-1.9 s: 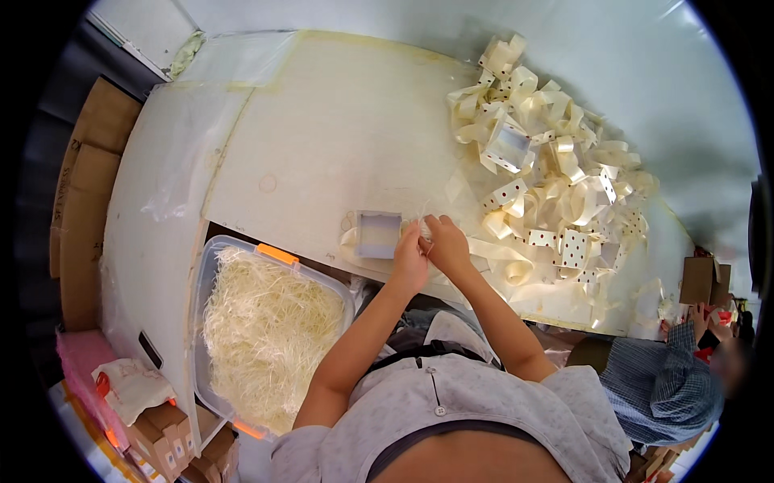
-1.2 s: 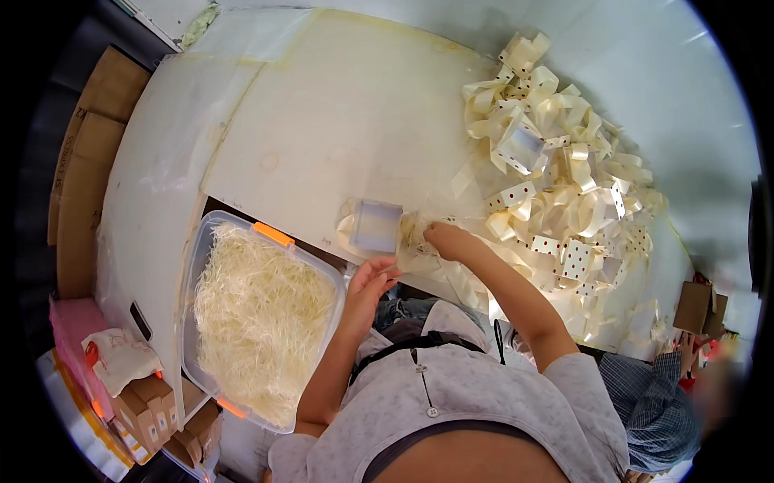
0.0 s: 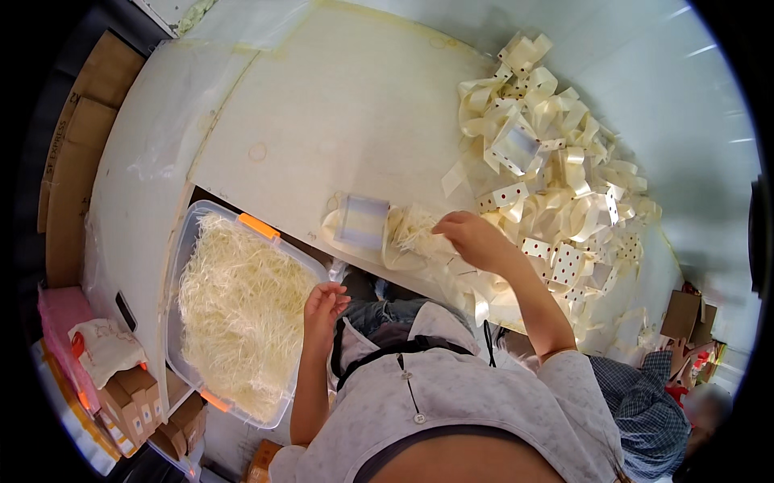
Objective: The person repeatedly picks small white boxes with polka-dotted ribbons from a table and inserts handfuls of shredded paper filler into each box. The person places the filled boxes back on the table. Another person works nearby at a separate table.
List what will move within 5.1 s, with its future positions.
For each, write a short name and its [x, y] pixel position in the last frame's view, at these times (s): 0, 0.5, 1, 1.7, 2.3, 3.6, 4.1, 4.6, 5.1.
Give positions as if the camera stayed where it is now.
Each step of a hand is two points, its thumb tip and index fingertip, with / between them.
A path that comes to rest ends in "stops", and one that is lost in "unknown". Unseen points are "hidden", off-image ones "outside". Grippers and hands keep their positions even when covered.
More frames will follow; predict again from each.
handful of shredded paper: hidden hidden hidden hidden [225, 338] [257, 284] [253, 263] [247, 290] [270, 293]
left hand: [332, 295]/[337, 286] [326, 310]/[330, 301] [293, 323]/[263, 311] [272, 337]/[269, 323] [236, 342]/[231, 324] [270, 339]/[263, 334] [321, 355]/[307, 308] [256, 287]/[257, 276] [271, 307]/[263, 292]
right hand: [449, 239]/[437, 231] [407, 249]/[409, 243] [418, 243]/[409, 242] [440, 230]/[422, 231] [245, 368]/[204, 335] [238, 226]/[234, 227] [247, 219]/[239, 219] [258, 304]/[245, 289] [236, 387]/[216, 380]

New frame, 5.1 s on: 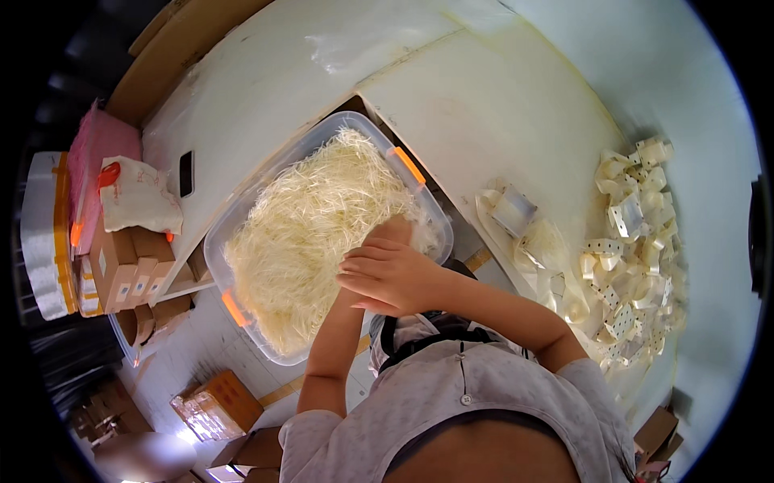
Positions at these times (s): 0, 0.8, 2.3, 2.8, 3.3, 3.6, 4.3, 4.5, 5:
handful of shredded paper: [414, 227] [504, 223] [503, 207] [501, 209] [505, 206] [514, 210] [501, 208] [498, 208] [510, 210]
left hand: [407, 241]/[406, 223] [502, 230]/[512, 190] [478, 220]/[489, 213] [470, 230]/[479, 226] [464, 228]/[471, 220] [498, 222]/[482, 198] [493, 228]/[493, 228] [491, 226]/[490, 227] [478, 184]/[482, 164]
right hand: [361, 299]/[344, 281] [509, 205]/[502, 196] [520, 232]/[514, 229] [510, 221]/[502, 219] [515, 215]/[507, 209] [594, 256]/[600, 249] [576, 275]/[578, 272] [575, 281]/[577, 277] [553, 263]/[562, 260]

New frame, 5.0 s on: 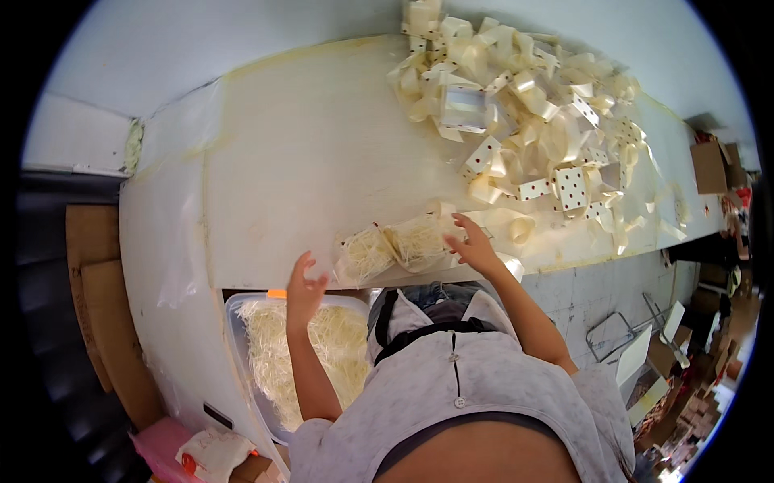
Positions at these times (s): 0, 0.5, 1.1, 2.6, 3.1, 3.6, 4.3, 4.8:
small white polka-dot box with ribbon: [366, 254] [381, 253] [591, 256] [682, 209] stops
small white polka-dot box with ribbon: [420, 242] [437, 249] [628, 269] [693, 209] [693, 203] stops
handful of shredded paper: [420, 239] [443, 248] [636, 269] [698, 209] [700, 205] hidden hidden hidden
handful of shredded paper: [366, 251] [383, 252] [597, 254] [689, 209] [694, 207] hidden hidden hidden
small white polka-dot box with ribbon: hidden hidden hidden hidden hidden hidden [582, 133] [590, 92]
left hand: [321, 275]/[310, 255] [365, 262]/[359, 242] [565, 267]/[566, 231] [680, 217]/[672, 204] [682, 235]/[678, 233] [596, 267]/[591, 261] [530, 335]/[524, 330] [518, 267]/[504, 252]
right hand: [447, 238]/[457, 217] [455, 260]/[448, 239] [625, 291]/[626, 274] [683, 250]/[680, 249] [663, 268]/[662, 267] [635, 232]/[633, 231] [578, 180]/[578, 164] [587, 118]/[583, 107]

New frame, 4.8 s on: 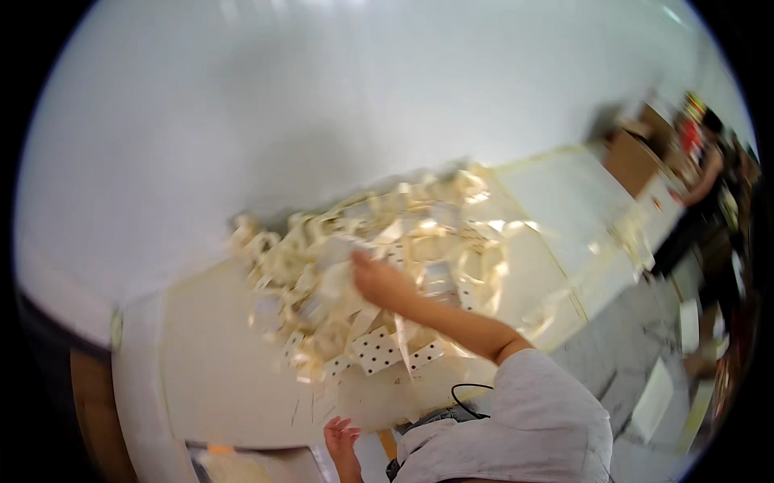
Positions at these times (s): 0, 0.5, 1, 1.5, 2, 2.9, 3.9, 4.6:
small white polka-dot box with ribbon: [351, 254] [290, 405] [245, 436] [255, 402] [238, 407] [238, 407] [255, 407] [290, 416]
small white polka-dot box with ribbon: [376, 350] [376, 350] [376, 350] [384, 346] [334, 403] [224, 479] [343, 416] [362, 401]
left hand: [344, 430]/[333, 419] [288, 430]/[262, 414] [226, 432]/[225, 433] [240, 401]/[227, 391] [316, 455]/[283, 412] outside/[192, 477] [258, 417]/[229, 410] [281, 433]/[278, 429]
right hand: [362, 279]/[359, 270] [315, 435]/[302, 422] [399, 380]/[396, 349] [397, 366]/[362, 338] [346, 415]/[328, 382] [301, 461]/[280, 452] [350, 419]/[345, 397] [363, 406]/[364, 391]

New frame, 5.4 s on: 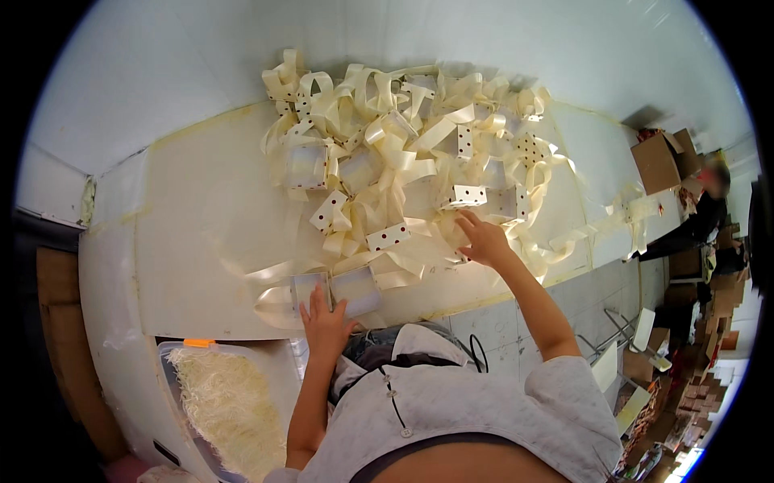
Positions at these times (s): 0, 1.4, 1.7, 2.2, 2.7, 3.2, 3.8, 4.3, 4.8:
small white polka-dot box with ribbon: [310, 292] [260, 293] [262, 292] [246, 300] stops
small white polka-dot box with ribbon: [472, 248] [616, 283] [648, 345] [344, 309] [306, 283] [314, 292] stops
large handful of shredded paper: hidden hidden hidden hidden hidden hidden [260, 411] [205, 413] [211, 421]
left hand: [351, 321]/[343, 300] [282, 314]/[280, 312] [286, 315]/[282, 314] [269, 320]/[268, 319] [263, 317]/[266, 314] [238, 358]/[222, 345] [278, 415]/[267, 411] [224, 423]/[210, 411] [226, 425]/[210, 421]
right hand: [462, 246]/[461, 221] [636, 326]/[638, 305] [626, 366]/[637, 336] [352, 339]/[337, 329] [314, 307]/[300, 299] [324, 322]/[310, 316] [345, 342]/[333, 342] [220, 424]/[188, 414] [204, 423]/[194, 419]

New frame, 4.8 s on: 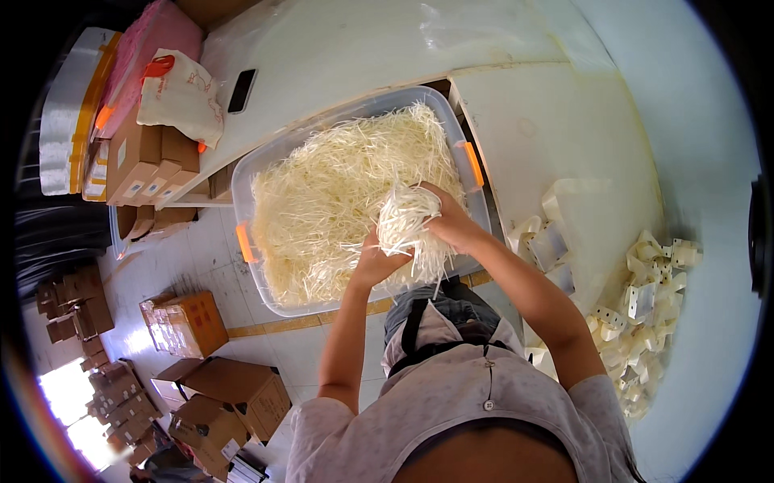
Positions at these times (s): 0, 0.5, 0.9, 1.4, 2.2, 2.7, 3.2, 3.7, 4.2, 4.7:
large handful of shredded paper: [411, 226] [424, 216] [445, 206] [454, 215] [438, 215] [469, 209] [554, 216] [560, 284] [563, 325] [506, 311]
clear plastic bin of shredded paper: [357, 200] [357, 200] [357, 200] [357, 200] [357, 200] [357, 200] [358, 203] [359, 201] [370, 227] [378, 247]
left hand: [414, 251]/[394, 211] [376, 241]/[368, 219] [432, 248]/[422, 208] [397, 242]/[402, 231] [376, 253]/[381, 237] [373, 249]/[376, 237] [391, 292]/[403, 261] [391, 292]/[410, 268] [395, 313]/[417, 291] [416, 309]/[419, 292]
right hand: [414, 222]/[407, 199] [463, 194]/[464, 171] [470, 190]/[461, 176] [491, 195]/[485, 184] [473, 207]/[476, 187] [530, 194]/[532, 175] [591, 209]/[590, 192] [594, 275]/[595, 256] [588, 322]/[593, 303] [522, 298]/[531, 281]

